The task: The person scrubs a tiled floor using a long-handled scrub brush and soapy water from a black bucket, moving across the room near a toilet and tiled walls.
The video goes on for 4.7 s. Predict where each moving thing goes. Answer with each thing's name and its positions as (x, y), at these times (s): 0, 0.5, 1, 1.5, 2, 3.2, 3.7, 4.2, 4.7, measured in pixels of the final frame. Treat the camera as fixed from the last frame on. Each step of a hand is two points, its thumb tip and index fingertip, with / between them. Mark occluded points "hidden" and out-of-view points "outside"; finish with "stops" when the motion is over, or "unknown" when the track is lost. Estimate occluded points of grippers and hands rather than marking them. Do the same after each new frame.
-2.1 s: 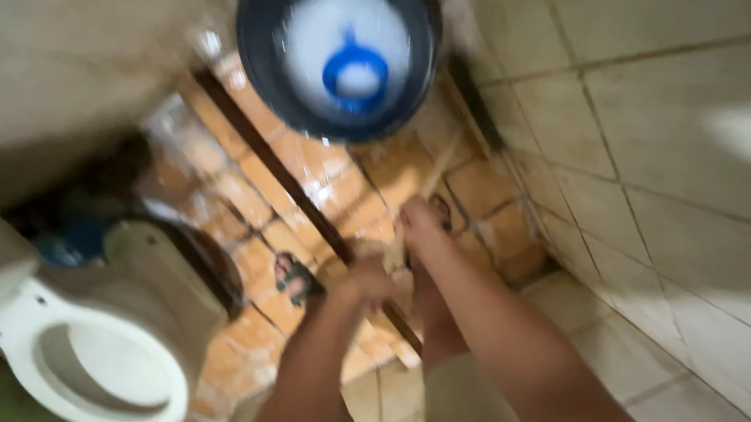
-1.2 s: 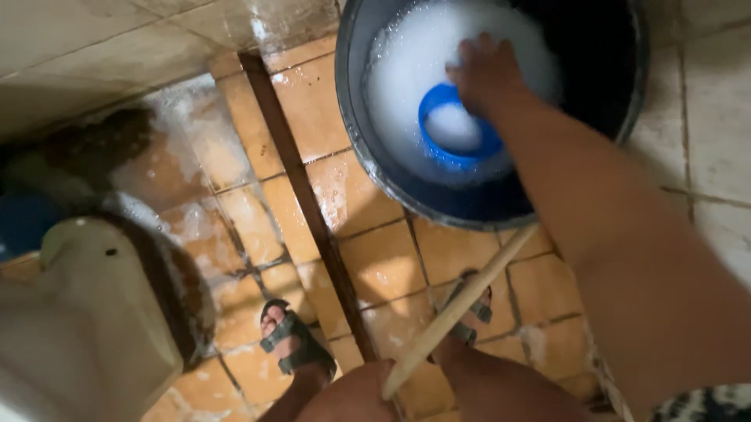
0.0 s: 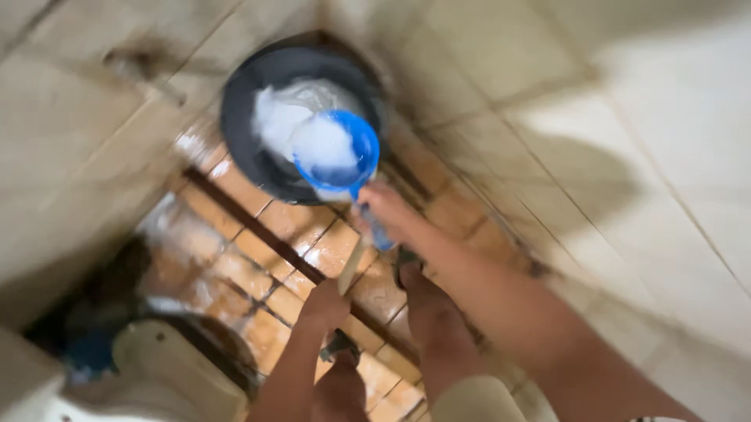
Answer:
long-handled wooden scrub brush: (356, 258) (397, 305) (437, 336) (389, 326) (387, 326) (387, 321) (424, 260) (449, 283) (417, 257)
blue plastic water dipper: (337, 152) (586, 317) (561, 341) (497, 373) (536, 278) (299, 121) stops
left hand: (348, 297)/(339, 290) (345, 369)/(344, 360) (385, 383)/(371, 383) (335, 379)/(324, 390) (351, 367)/(343, 378) (354, 412)/(351, 404) (405, 413)/(391, 411) outside/(401, 416) (373, 407)/(373, 392)
right hand: (359, 199)/(356, 202) (641, 361)/(638, 350) (575, 394)/(561, 384) outside/(492, 417) (543, 307)/(542, 302) (363, 352)/(352, 356) (401, 276)/(399, 281) (417, 299)/(415, 298) (391, 280)/(392, 277)

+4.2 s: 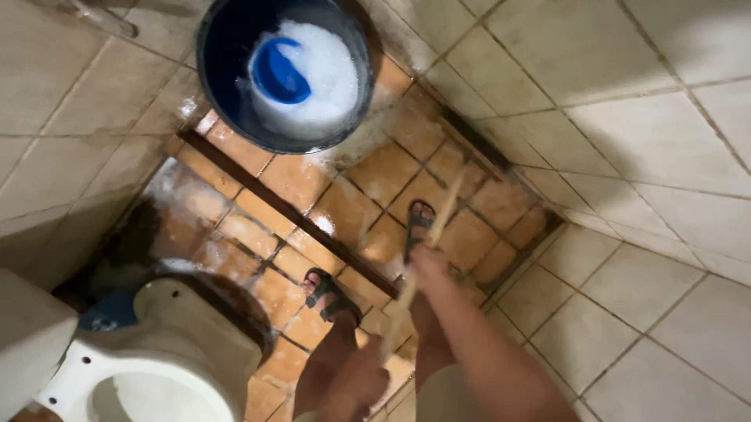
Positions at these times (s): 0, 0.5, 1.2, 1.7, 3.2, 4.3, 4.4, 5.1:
long-handled wooden scrub brush: (441, 223) (407, 198) (389, 188) (417, 211) outside outside outside outside
left hand: (393, 366)/(388, 348) (355, 338)/(357, 325) (354, 328)/(357, 308) (388, 355)/(386, 320) (399, 360)/(397, 364) (411, 355)/(406, 357) (413, 352)/(407, 356) (420, 388)/(420, 388)
right hand: (415, 245)/(413, 245) (387, 228)/(389, 225) (378, 214)/(380, 213) (408, 212)/(411, 208) outside outside outside outside

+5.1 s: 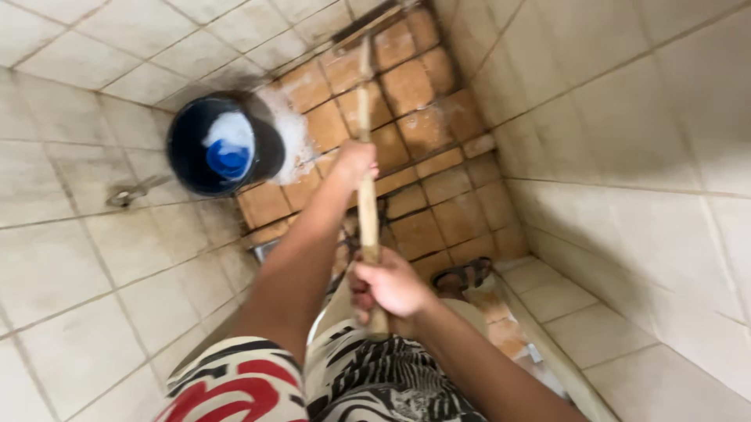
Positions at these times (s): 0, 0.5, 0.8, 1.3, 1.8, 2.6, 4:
long-handled wooden scrub brush: (365, 127) (341, 135) (327, 190) (334, 180) (341, 156) (308, 146) (288, 116)
left hand: (368, 153)/(371, 154) (347, 159)/(348, 158) (330, 156)/(331, 155) (339, 147)/(342, 148) (347, 127)/(349, 124) (327, 126)/(330, 125) (309, 101)/(311, 103)
right hand: (353, 272)/(356, 263) (327, 286)/(332, 285) (336, 270)/(342, 265) (343, 252)/(347, 244) (337, 223)/(341, 218) (285, 203)/(292, 210) (244, 170)/(249, 180)

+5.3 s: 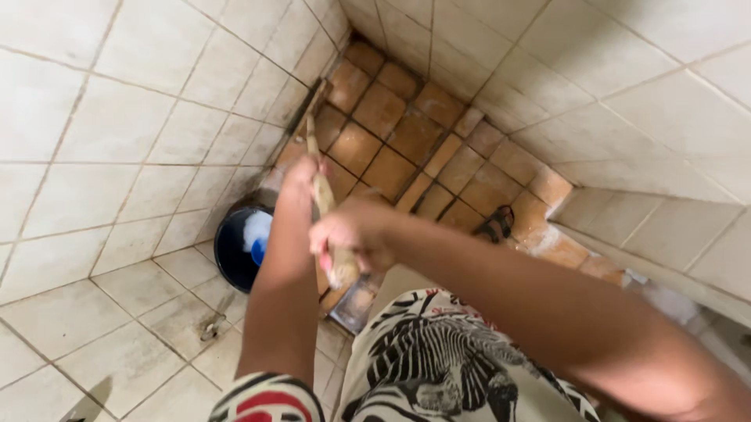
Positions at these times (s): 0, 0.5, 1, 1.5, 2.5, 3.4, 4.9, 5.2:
long-handled wooden scrub brush: (317, 170) (332, 164) (356, 158) (367, 146) (344, 153) (334, 203) (308, 185) (309, 190)
left hand: (324, 160)/(323, 159) (331, 145)/(329, 142) (342, 132)/(342, 131) (349, 133)/(345, 135) (335, 131)/(334, 131) (336, 178)/(341, 178) (329, 162)/(329, 173) (326, 167)/(326, 174)
right hand: (313, 250)/(320, 252) (335, 215)/(342, 220) (373, 192)/(389, 195) (397, 165)/(410, 159) (349, 192)/(357, 183) (346, 246)/(349, 245) (354, 275)/(351, 258) (344, 282)/(345, 269)

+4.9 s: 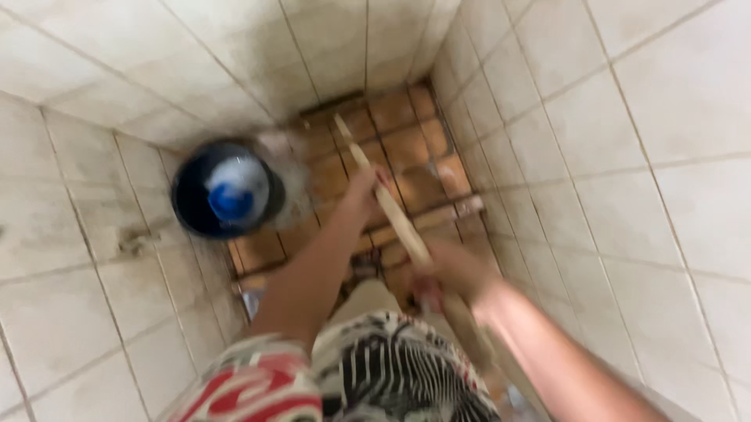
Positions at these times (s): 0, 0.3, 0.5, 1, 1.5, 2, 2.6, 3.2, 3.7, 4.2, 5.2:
long-handled wooden scrub brush: (378, 188) (375, 192) (371, 205) (362, 223) (357, 207) (364, 198) (368, 195) (365, 200) (365, 194) (370, 192) (370, 198)
left hand: (383, 178)/(379, 186) (375, 179)/(372, 185) (370, 181)/(366, 187) (361, 179)/(364, 189) (359, 180)/(356, 185) (362, 176)/(359, 180) (361, 174)/(362, 180) (361, 173)/(361, 178) (360, 176)/(357, 182) (368, 169)/(364, 175) (367, 167)/(365, 174)
right hand: (413, 292)/(408, 275) (406, 294)/(401, 282) (393, 313)/(393, 293) (378, 313)/(376, 296) (365, 284)/(369, 277) (370, 281)/(381, 282) (383, 278)/(384, 284) (387, 290)/(391, 289) (372, 268)/(378, 273) (379, 270)/(383, 263) (390, 273)/(394, 267)

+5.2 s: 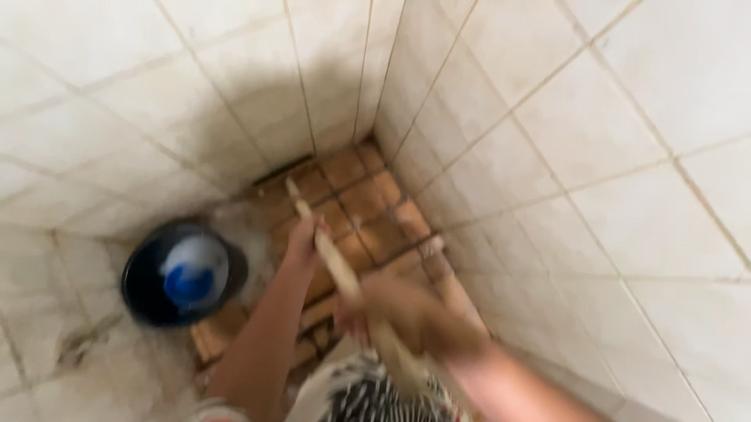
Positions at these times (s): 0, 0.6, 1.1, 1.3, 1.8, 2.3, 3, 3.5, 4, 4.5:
long-handled wooden scrub brush: (322, 240) (325, 223) (338, 239) (338, 235) (343, 201) (355, 222) (310, 270) (304, 267) (274, 235) (294, 256)
black bucket: (182, 274) (182, 274) (182, 274) (182, 274) (182, 274) (182, 274) (182, 274) (182, 274) (182, 274) (170, 264)
left hand: (319, 208)/(318, 215) (325, 208)/(324, 214) (333, 214)/(330, 220) (333, 211)/(331, 219) (329, 192)/(333, 203) (342, 159)/(348, 166) (324, 295)/(326, 295) (323, 295)/(331, 299) (304, 280)/(317, 291) (320, 301)/(320, 305)
right hand: (343, 315)/(347, 308) (355, 321)/(353, 314) (367, 331)/(369, 318) (380, 344)/(375, 320) (370, 283)/(366, 285) (382, 272)/(381, 279) (343, 366)/(346, 356) (313, 287)/(326, 286) (269, 252)/(276, 249) (245, 246)/(251, 245)

